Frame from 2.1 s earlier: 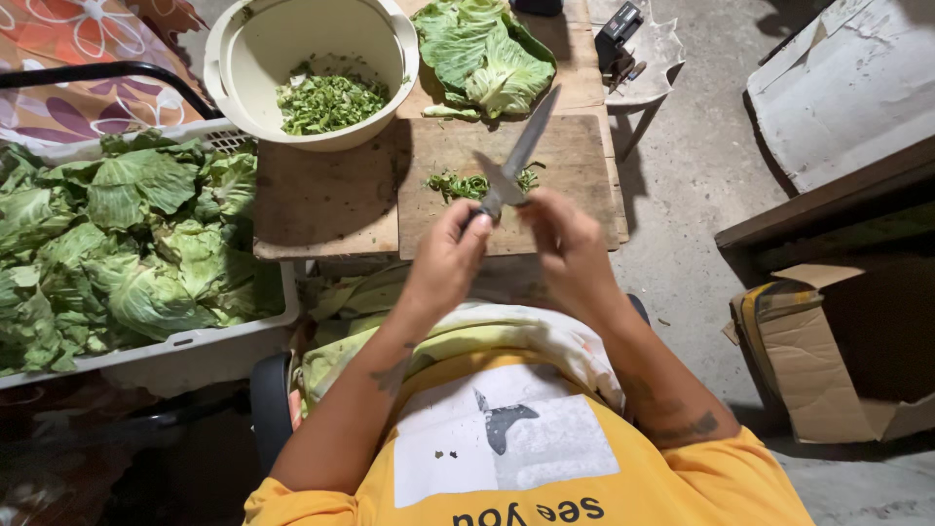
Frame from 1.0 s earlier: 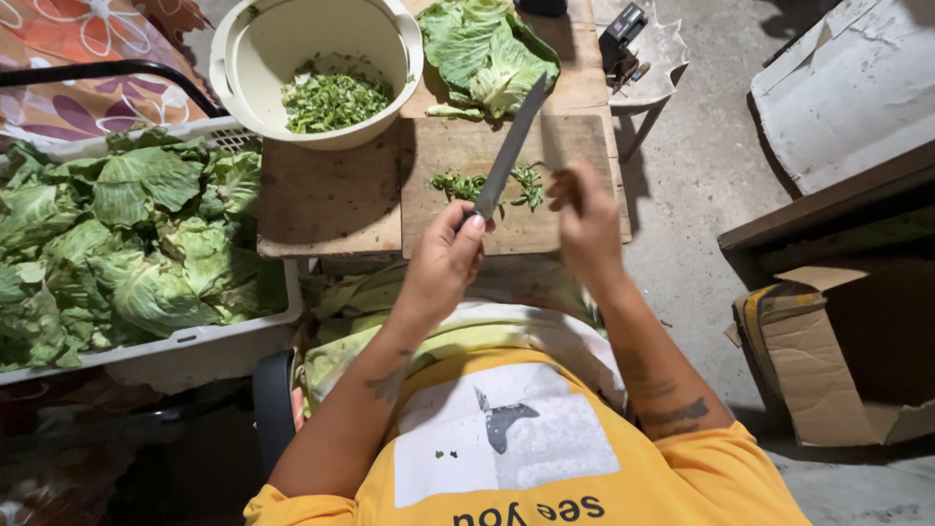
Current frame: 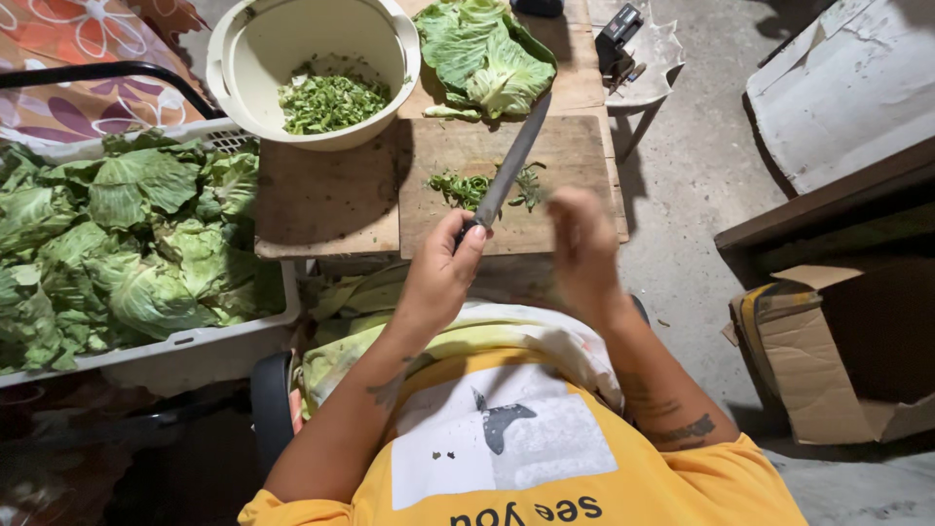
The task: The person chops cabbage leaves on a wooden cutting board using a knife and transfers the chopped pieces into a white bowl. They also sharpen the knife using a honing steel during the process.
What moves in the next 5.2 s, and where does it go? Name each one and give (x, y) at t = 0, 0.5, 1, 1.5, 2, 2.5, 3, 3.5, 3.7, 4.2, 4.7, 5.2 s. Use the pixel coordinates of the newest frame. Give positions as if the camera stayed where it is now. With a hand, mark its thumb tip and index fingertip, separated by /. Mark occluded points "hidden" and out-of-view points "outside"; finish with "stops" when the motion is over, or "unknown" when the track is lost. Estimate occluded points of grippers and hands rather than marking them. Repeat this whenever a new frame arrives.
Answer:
orange-handled knife: (546, 207) (522, 221) (524, 207) (519, 206) (576, 196) (570, 184) (546, 202) (545, 203) (551, 202) (540, 192) (537, 190) (533, 196)
black-handled honing steel: (507, 174) (477, 170) (484, 170) (487, 177) (358, 200) (350, 209) stops
bunch of shredded cabbage: (476, 188) (476, 188) (476, 188) (476, 188) (476, 188) (516, 182) (491, 185) stops
left hand: (484, 230)/(491, 237) (463, 209)/(460, 209) (471, 206)/(469, 209) (478, 205)/(472, 207) (357, 219)/(324, 201) (526, 209)/(521, 143) (533, 191)/(528, 182) (525, 189)/(522, 186) stops
right hand: (561, 211)/(555, 202) (533, 250)/(521, 252) (533, 233)/(522, 237) (530, 230)/(518, 232) (582, 228)/(576, 204) (579, 208)/(583, 183) (553, 233)/(552, 205) (553, 232)/(552, 203) (560, 233)/(560, 202) (552, 219)/(547, 191) (545, 217)/(541, 190) (540, 228)/(539, 199)

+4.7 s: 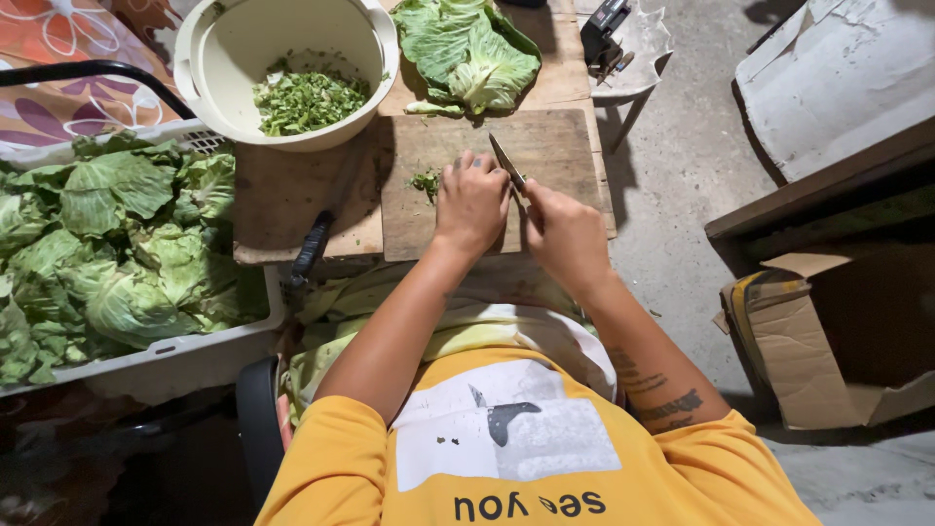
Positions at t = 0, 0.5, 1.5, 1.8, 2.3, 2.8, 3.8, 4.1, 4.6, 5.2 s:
bunch of shredded cabbage: (467, 183) (470, 180) (471, 183) (471, 186) (473, 184) (474, 181) (483, 176) (486, 176) (474, 181) (474, 181)
left hand: (507, 190)/(502, 185) (505, 184)/(500, 181) (509, 189)/(499, 182) (506, 187)/(499, 182) (501, 177)/(498, 179) (500, 180)/(500, 175) (474, 170)/(490, 159) (490, 182)/(488, 165) (494, 181)/(492, 179) (486, 187)/(491, 185)
right hand: (529, 210)/(525, 182) (525, 221)/(522, 192) (522, 227)/(524, 197) (527, 227)/(525, 196) (525, 219)/(522, 192) (529, 224)/(525, 193) (544, 212)/(542, 186) (539, 218)/(535, 193) (524, 218)/(522, 190) (523, 233)/(519, 200)

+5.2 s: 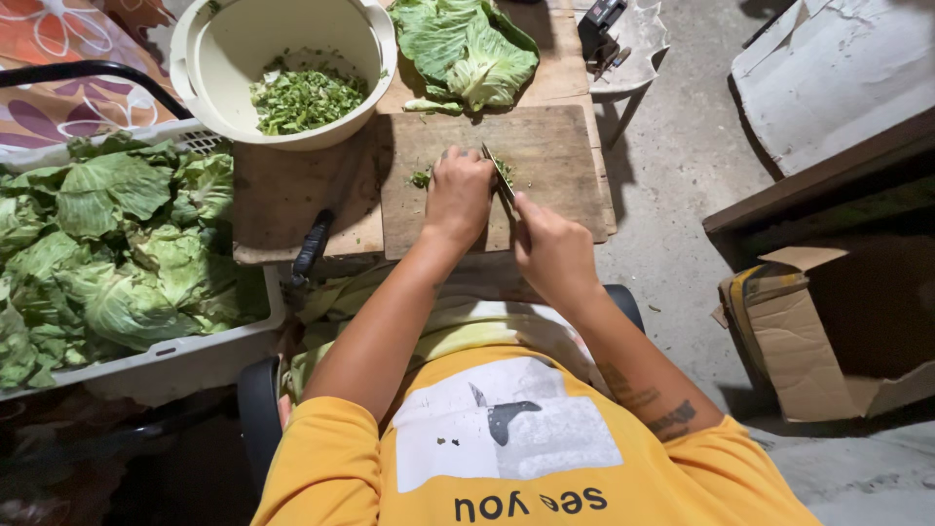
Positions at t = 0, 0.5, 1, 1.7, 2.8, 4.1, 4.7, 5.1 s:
orange-handled knife: (511, 196) (509, 196) (509, 194) (498, 184) (497, 195) (496, 188) (487, 184) (477, 193)
bunch of shredded cabbage: (470, 177) (480, 174) (482, 174) stops
left hand: (482, 183)/(487, 181) (484, 177)/(488, 175) (481, 177)/(479, 175) (472, 179)/(481, 178) (471, 182)/(469, 181) (460, 184)/(467, 183) (468, 201)/(468, 188) (461, 192)/(463, 184)
right hand: (520, 229)/(516, 196) (521, 228)/(516, 199) (523, 225)/(515, 196) (507, 218)/(504, 186) (508, 227)/(504, 201) (507, 222)/(503, 192) (500, 218)/(491, 190) (489, 230)/(485, 196)

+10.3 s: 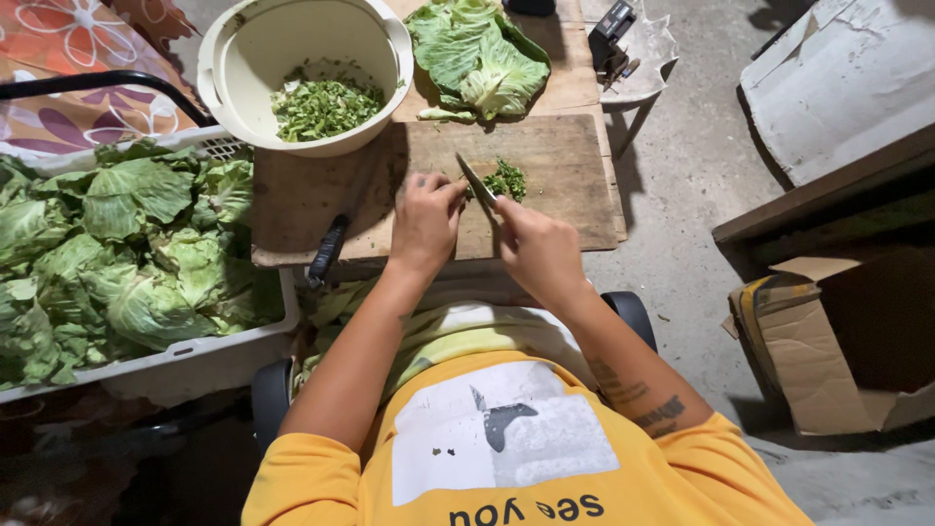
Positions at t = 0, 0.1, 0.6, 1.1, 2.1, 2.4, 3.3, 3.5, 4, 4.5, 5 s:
orange-handled knife: (489, 200) (497, 200) (490, 203) (493, 202) (477, 192) (479, 191) (484, 201) (490, 204) (473, 186) (484, 211) (494, 200)
right hand: (505, 228)/(496, 203) (513, 230)/(505, 203) (500, 233)/(496, 206) (508, 233)/(500, 205) (488, 220)/(484, 195) (494, 222)/(487, 197) (496, 228)/(490, 201) (505, 236)/(497, 208) (487, 216)/(480, 188) (499, 243)/(489, 214) (506, 230)/(499, 203)

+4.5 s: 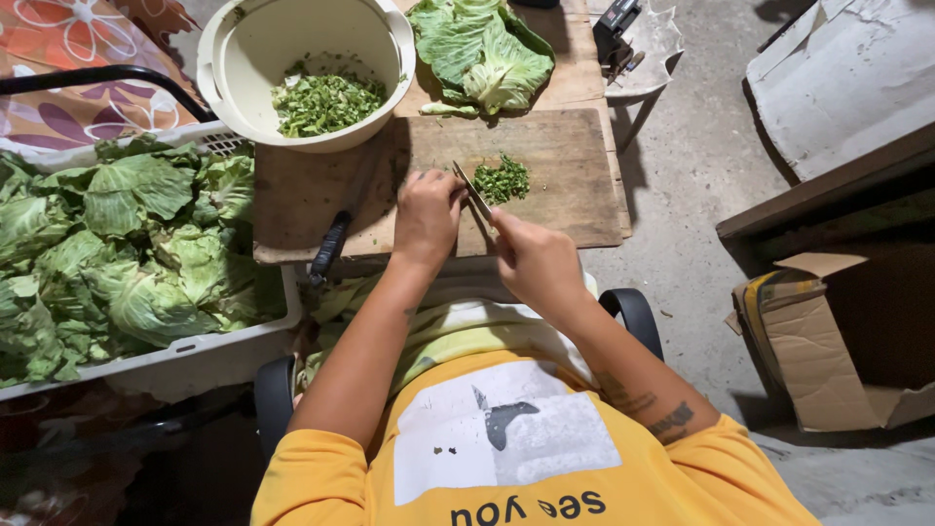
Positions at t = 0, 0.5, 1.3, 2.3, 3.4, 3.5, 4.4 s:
orange-handled knife: (486, 210) (497, 200) (483, 189) (492, 211) (475, 197) stops
left hand: (463, 192)/(463, 186) (467, 190)/(465, 186) (469, 200)/(474, 189) (463, 193)/(464, 186) (463, 193)/(460, 190) (462, 193)/(459, 192) (446, 201)/(459, 187)
right hand: (501, 244)/(492, 214) (508, 230)/(502, 202) (494, 219)/(490, 190) (506, 242)/(497, 218) (487, 225)/(480, 199) stops

